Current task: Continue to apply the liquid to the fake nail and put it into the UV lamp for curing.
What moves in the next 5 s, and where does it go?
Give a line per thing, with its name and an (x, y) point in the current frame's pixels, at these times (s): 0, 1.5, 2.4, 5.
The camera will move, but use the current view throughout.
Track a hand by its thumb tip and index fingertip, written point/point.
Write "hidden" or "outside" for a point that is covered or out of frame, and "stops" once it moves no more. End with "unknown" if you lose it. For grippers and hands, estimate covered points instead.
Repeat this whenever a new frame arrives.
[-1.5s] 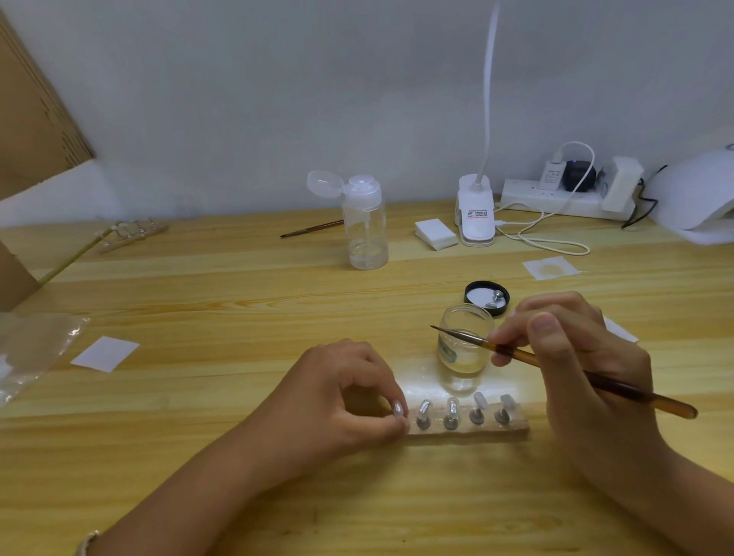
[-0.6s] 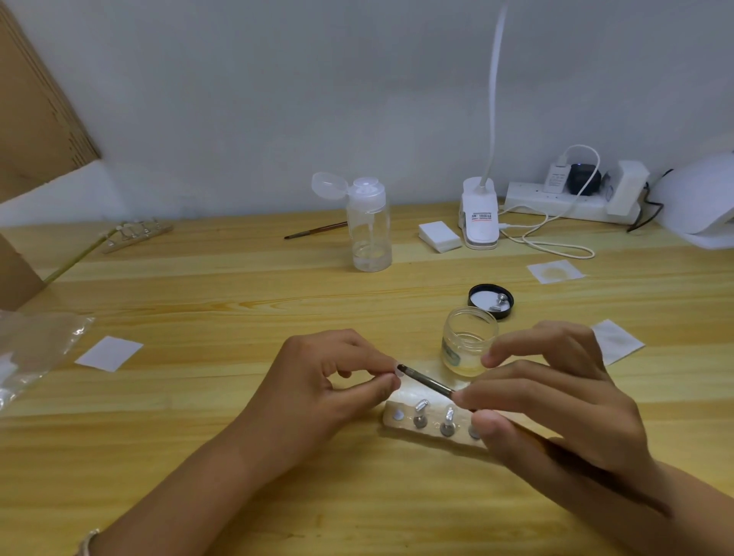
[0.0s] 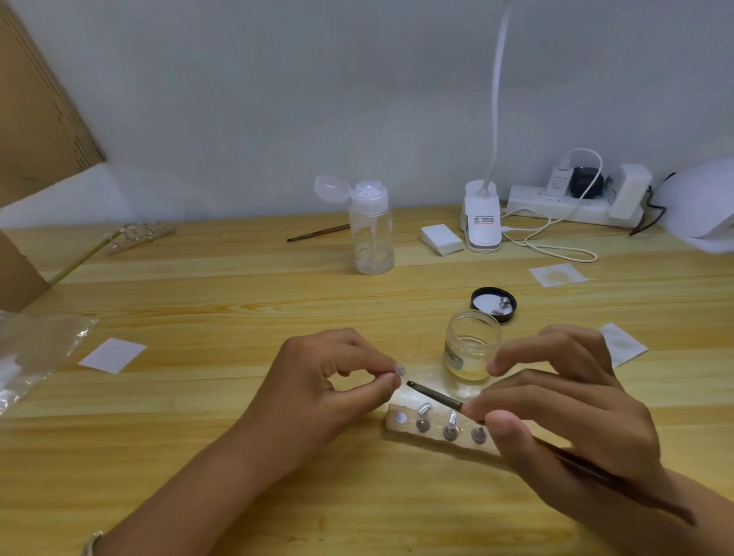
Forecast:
amber-handled nail brush: (550, 452) (541, 430) (556, 415) (540, 412)
right hand: (495, 388)/(474, 408) (511, 371)/(476, 393) (527, 352)/(484, 379) (416, 333)/(402, 384)

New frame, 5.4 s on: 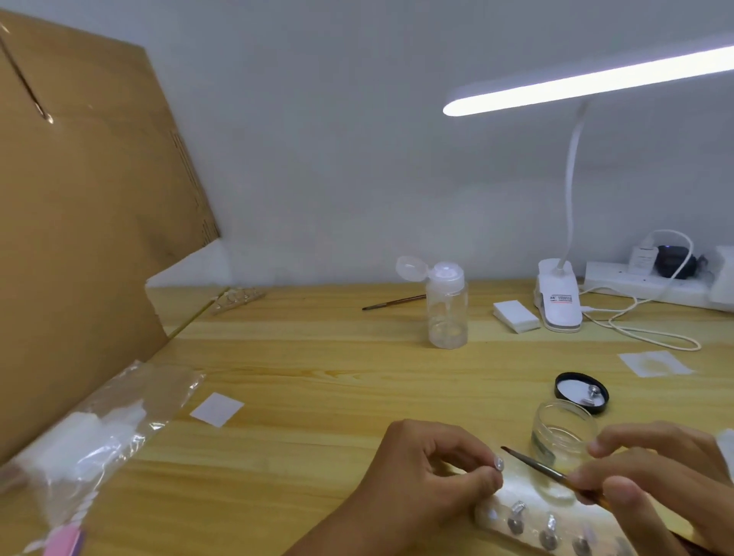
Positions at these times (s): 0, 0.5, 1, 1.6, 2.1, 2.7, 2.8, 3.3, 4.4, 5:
amber-handled nail brush: (642, 518) (650, 524) (653, 527) (664, 533) (671, 537) (696, 427) (697, 417) (645, 419) (630, 423) (653, 423)
fake nail on metal peg: (499, 465) (497, 464) (496, 463) (493, 458) (489, 453) (477, 436) (477, 434) (487, 441) stops
left hand: (498, 472)/(499, 467) (496, 470)/(496, 468) (492, 469)/(492, 467) (494, 467)/(498, 470) (497, 462)/(497, 459) (476, 446)/(489, 447) (477, 443)/(488, 446) (489, 452)/(490, 442) (487, 449)/(492, 447) (483, 447)/(491, 448)
right hand: (615, 454)/(562, 485) (618, 459)/(565, 490) (616, 458)/(564, 491) (609, 454)/(567, 483) (611, 457)/(567, 483) (606, 421)/(613, 410) (618, 413)/(615, 419) (596, 417)/(588, 425) (576, 428)/(584, 426) (596, 423)/(590, 421)

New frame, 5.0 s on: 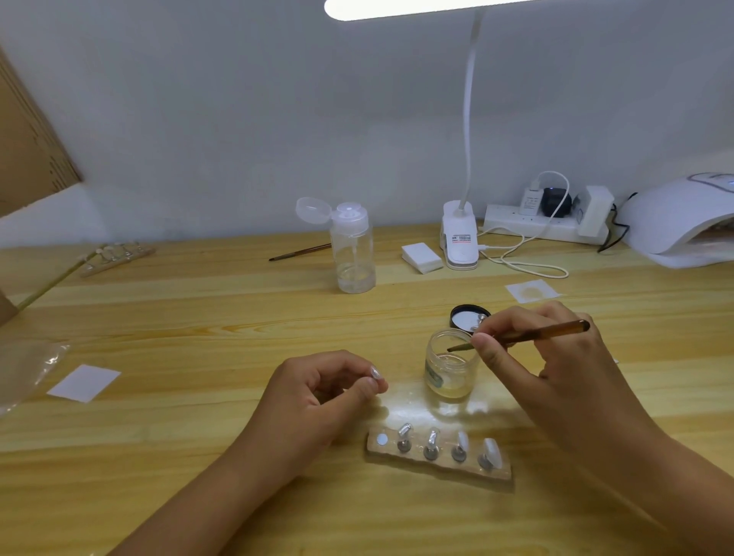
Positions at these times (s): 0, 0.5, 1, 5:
amber-handled nail brush: (518, 337) (565, 342) (593, 340) hidden
right hand: (473, 344)/(470, 343) (508, 337)/(498, 355) (529, 331)/(513, 349) unknown

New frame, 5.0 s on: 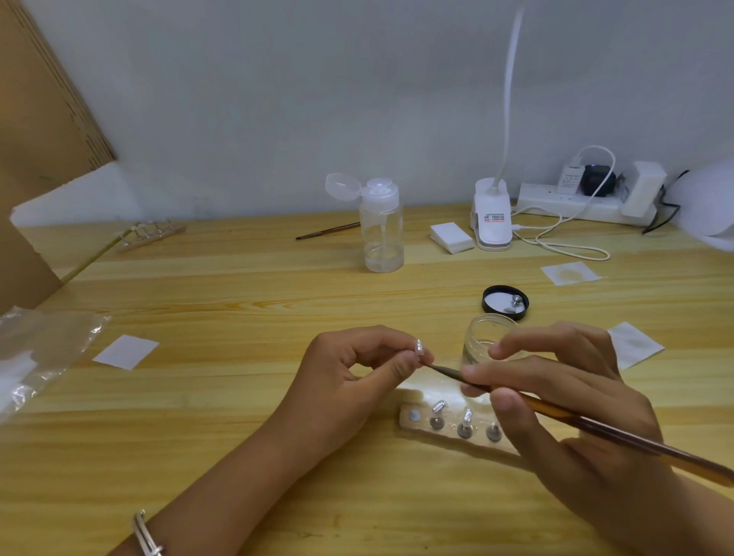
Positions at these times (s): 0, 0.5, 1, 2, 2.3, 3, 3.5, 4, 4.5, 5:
amber-handled nail brush: hidden hidden hidden (586, 394) (588, 389) (611, 364) (604, 327) (563, 327) (556, 330) (594, 321)
fake nail on metal peg: hidden hidden hidden (414, 353) (421, 395) (416, 407) (417, 418) stops
fake nail on metal peg: (437, 415) (437, 415) (437, 415) (437, 415) (437, 415) (437, 415) (434, 418) (439, 434) (422, 391) (417, 365)

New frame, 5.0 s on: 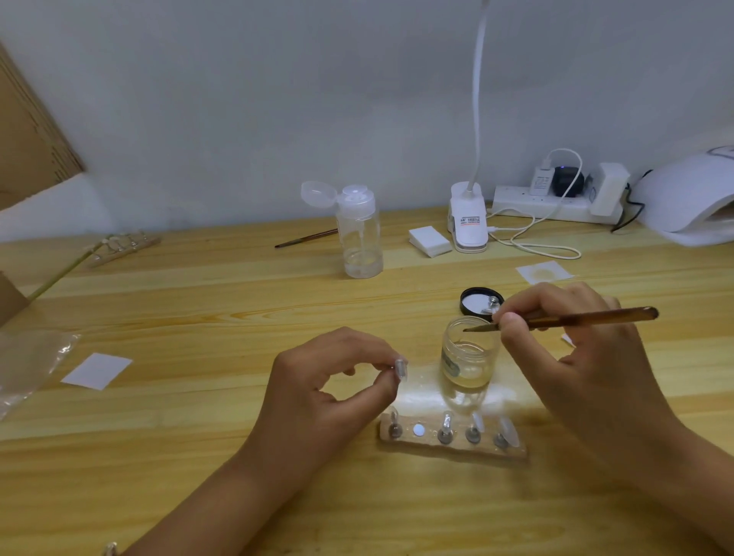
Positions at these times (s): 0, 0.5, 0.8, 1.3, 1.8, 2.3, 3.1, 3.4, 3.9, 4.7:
amber-handled nail brush: (561, 321) (598, 328) (618, 333) (556, 410) (546, 410) (550, 413) (544, 414) hidden hidden (573, 377)
right hand: (506, 323)/(493, 331) (532, 322)/(518, 343) (550, 323)/(534, 346) (478, 370)/(453, 360) (464, 381)/(445, 370) (474, 373)/(452, 367) (464, 380)/(448, 380) unknown

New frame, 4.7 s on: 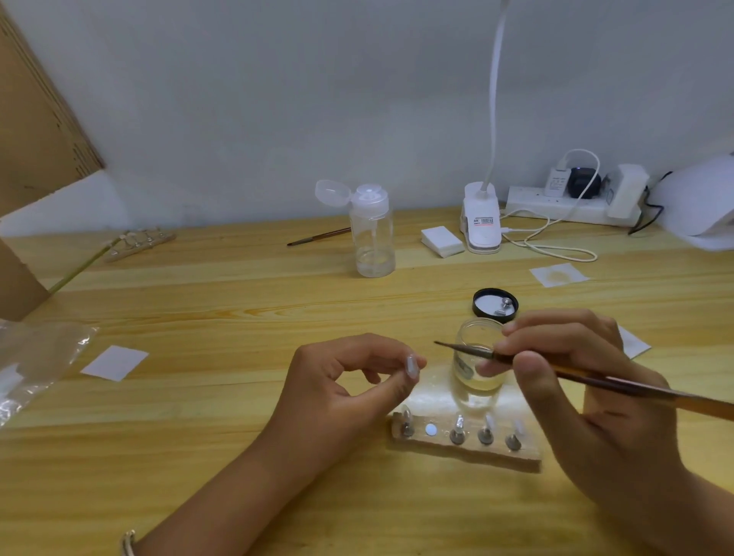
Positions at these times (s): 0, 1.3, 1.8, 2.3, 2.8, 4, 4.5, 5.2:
amber-handled nail brush: (593, 379) (564, 327) (571, 329) (564, 331) (548, 324) (607, 304) (617, 305) (651, 305)
fake nail on metal peg: (412, 368) (441, 426) stops
fake nail on metal peg: (458, 430) (464, 429) (472, 441) (427, 363) (411, 340) (414, 346) stops
left hand: (415, 371)/(419, 368) (474, 440)/(466, 416) (469, 436)/(468, 429) (437, 377)/(433, 364) (422, 354)/(420, 345) (419, 360)/(423, 353) stops
right hand: (522, 344)/(499, 359) (508, 323)/(509, 341) (515, 323)/(510, 339) (511, 326)/(510, 339) (505, 336)/(501, 340) (552, 307)/(540, 325) (558, 303)/(547, 323) (579, 299)/(561, 318)

